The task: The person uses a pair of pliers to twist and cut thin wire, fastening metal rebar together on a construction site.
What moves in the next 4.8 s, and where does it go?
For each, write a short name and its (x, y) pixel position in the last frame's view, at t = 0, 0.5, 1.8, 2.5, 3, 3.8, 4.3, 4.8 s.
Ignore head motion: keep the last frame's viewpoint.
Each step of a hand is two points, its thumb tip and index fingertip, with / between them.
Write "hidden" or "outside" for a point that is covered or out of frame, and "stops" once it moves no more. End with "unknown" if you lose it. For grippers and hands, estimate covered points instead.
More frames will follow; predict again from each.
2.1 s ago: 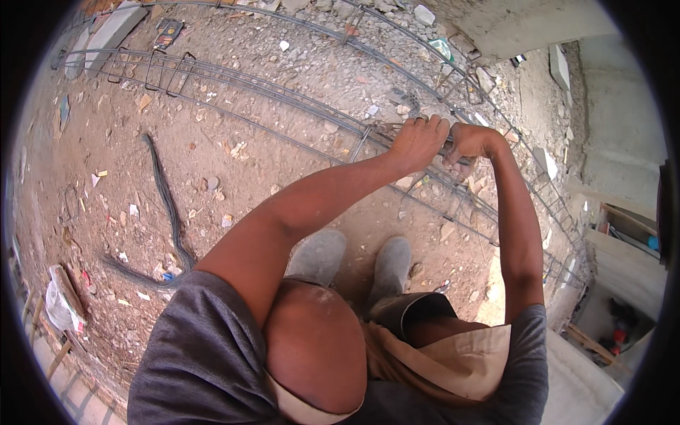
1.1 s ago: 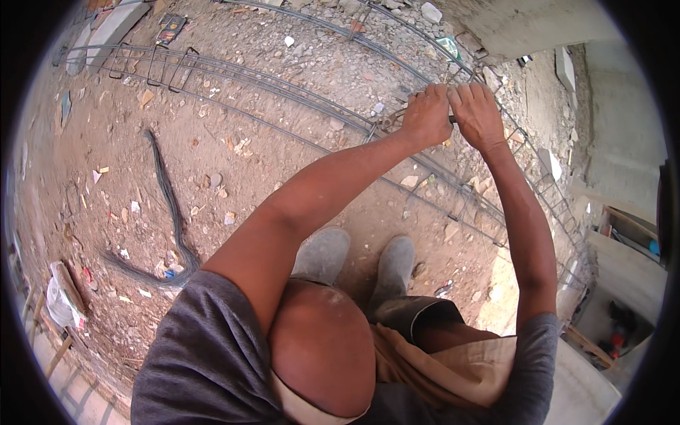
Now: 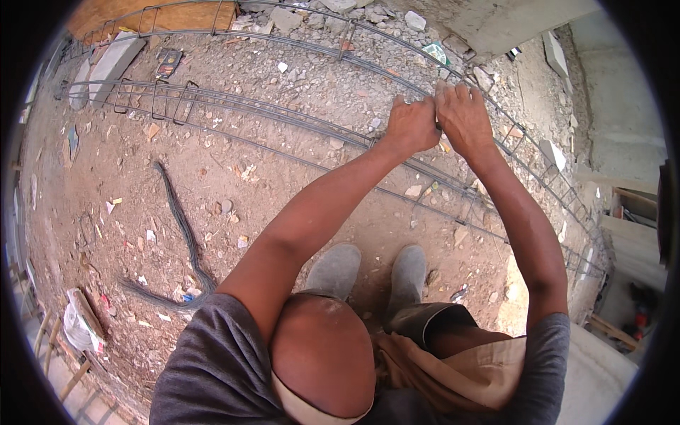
pliers with orange and black handles: (437, 125) (441, 146) (461, 157) (401, 185) (460, 176) (359, 213) (359, 187) (338, 198)
short piece of thin wire: hidden hidden hidden (377, 191) (446, 196) (334, 146) (331, 158) (305, 135)
left hand: (435, 127)/(429, 110) (442, 144)/(433, 116) (438, 106)/(410, 91) (388, 213)/(374, 180) (462, 198)/(435, 203) (332, 136)/(321, 153) (320, 162)/(317, 176) (303, 123)/(309, 144)
right hand: (448, 113)/(447, 97) (453, 136)/(449, 121) (465, 196)/(461, 195) (394, 229)/(399, 209) (442, 222)/(482, 201) (392, 251)/(375, 243) (368, 231)/(354, 201) (368, 228)/(346, 199)

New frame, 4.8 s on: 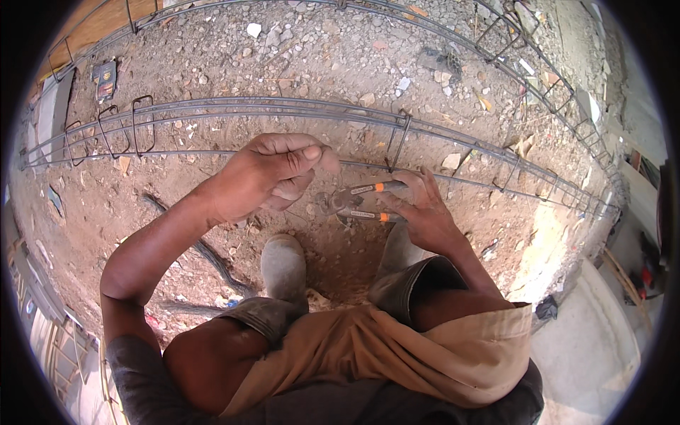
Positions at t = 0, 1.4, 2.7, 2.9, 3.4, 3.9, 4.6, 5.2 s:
pliers with orange and black handles: (372, 202) (464, 167) stops
long bundle of dark tie wire: (216, 263) (212, 266) (127, 265) stops
thin bent strand of tie wire: hidden hidden hidden hidden (89, 265) outside hidden hidden
left hand: (315, 149)/(331, 173) (228, 273)/(224, 278) (128, 261)/(127, 273) (116, 221)/(110, 236) (88, 261)/(101, 278) unknown
right hand: (406, 224)/(379, 196) (445, 236)/(453, 235) (448, 283)/(451, 285) (441, 293)/(442, 295) (419, 285)/(419, 287) (537, 380)/(513, 345) unknown

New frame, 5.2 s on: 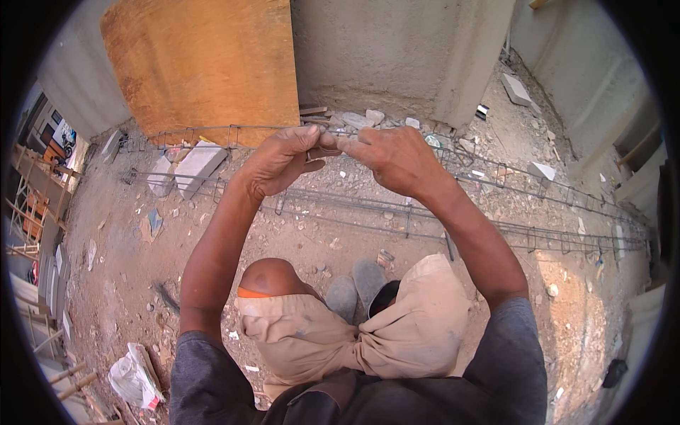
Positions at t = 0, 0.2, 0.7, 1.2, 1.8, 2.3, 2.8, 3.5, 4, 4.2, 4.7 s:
rectangular rebar stirrup: (280, 202) (280, 202) (280, 201) (301, 211) (328, 212) (327, 211) stops
thin bent strand of tie wire: (331, 134) (332, 133) (374, 180) (360, 248) (352, 252) (349, 255) (345, 252) (327, 241) (322, 230) (322, 225) (322, 222)
left hand: (317, 125)/(334, 137) (313, 113)/(326, 124) (280, 190)/(270, 192) (303, 209)/(297, 213) (329, 211)/(322, 216) (328, 212)/(323, 216) (326, 220)/(321, 218) stops
right hand: (366, 153)/(356, 146) (357, 146)/(342, 137) (382, 194)/(376, 196) (369, 254)/(362, 255) (360, 259)/(354, 259) (355, 261)/(349, 261) (350, 257)/(347, 260) (334, 249)/(334, 253) (328, 244)/(328, 244) (328, 239)/(328, 237) (328, 236)/(328, 236)

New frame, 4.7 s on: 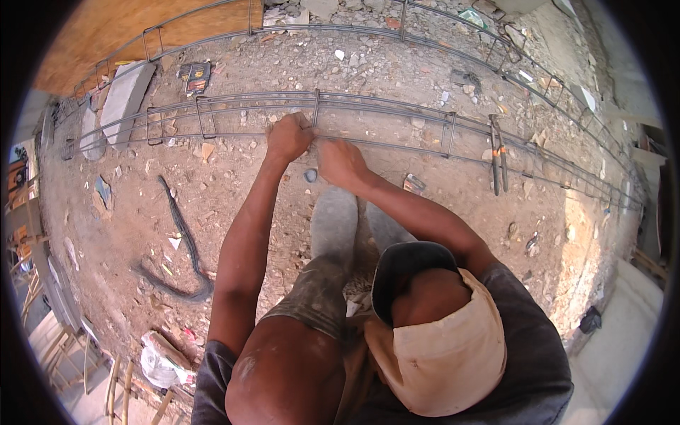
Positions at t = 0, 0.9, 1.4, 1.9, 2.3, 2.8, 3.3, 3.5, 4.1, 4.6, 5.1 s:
right hand: (327, 159)/(326, 157) (329, 126)/(336, 118) (336, 116)/(341, 110) (331, 159)/(329, 156) (322, 163)/(321, 164) (309, 163)/(312, 168) (331, 153)/(337, 158) (324, 171)/(327, 171) (336, 164)/(337, 163) (309, 171)/(312, 169) (422, 148)/(441, 126)

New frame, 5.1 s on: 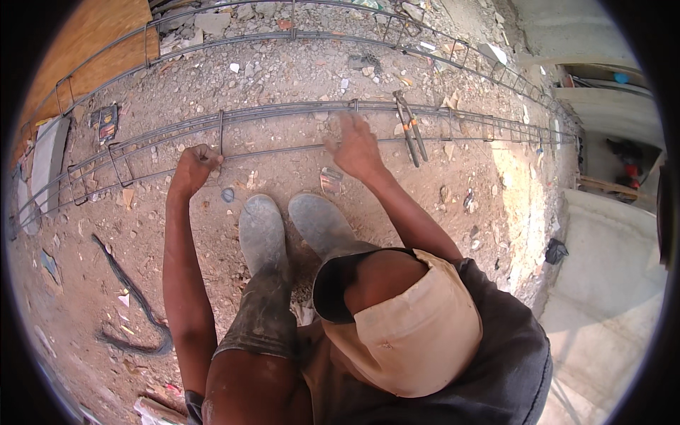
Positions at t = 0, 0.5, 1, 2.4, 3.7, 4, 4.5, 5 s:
pliers with orange and black handles: (409, 127) (412, 117) (268, 187) (241, 203) (258, 197) (263, 193) (260, 192) (268, 178)
thin bent strand of tie wire: (220, 161) (226, 176) (225, 171) (223, 170) (222, 165) stops
left hand: (220, 159)/(216, 163) (225, 171)/(228, 180) (221, 173)/(225, 182) (236, 132)/(239, 107) (255, 167)/(263, 182) (256, 158)/(267, 172) (251, 162)/(265, 173) (259, 153)/(271, 160)
right hand: (329, 139)/(344, 113) (410, 141)/(421, 129) (289, 207)/(274, 202) (248, 233)/(245, 234) (285, 228)/(280, 227) (288, 227)/(290, 225) (283, 221)/(284, 231) (298, 202)/(300, 174)

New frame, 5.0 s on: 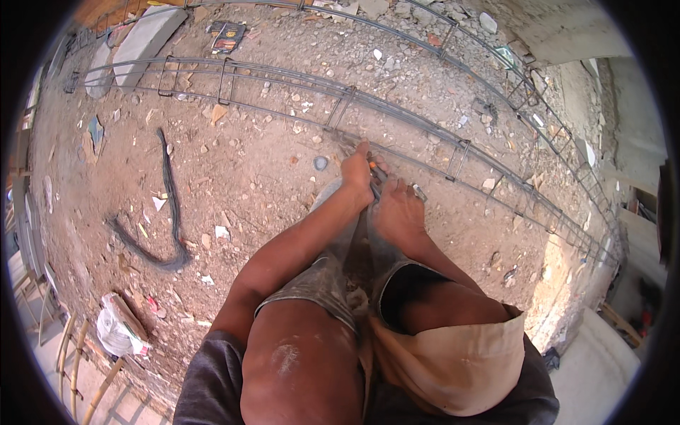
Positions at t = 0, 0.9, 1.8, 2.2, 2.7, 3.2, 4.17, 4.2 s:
pliers with orange and black handles: (369, 168) (357, 177) (373, 162) (359, 170) (358, 174) (353, 177) (348, 187) (342, 183)
left hand: (367, 142)/(375, 153) (356, 147)/(375, 165) (367, 130)/(374, 153) (375, 148)/(372, 167) (369, 150)/(371, 169) (364, 154)/(365, 172) (354, 155)/(360, 168) (350, 152)/(357, 164)
right hand: (382, 203)/(396, 179) (357, 211)/(351, 211) (389, 188)/(397, 179) (371, 205)/(377, 196) (366, 220)/(378, 206) (354, 224)/(351, 227) (367, 216)/(355, 220) (364, 215)/(354, 218)

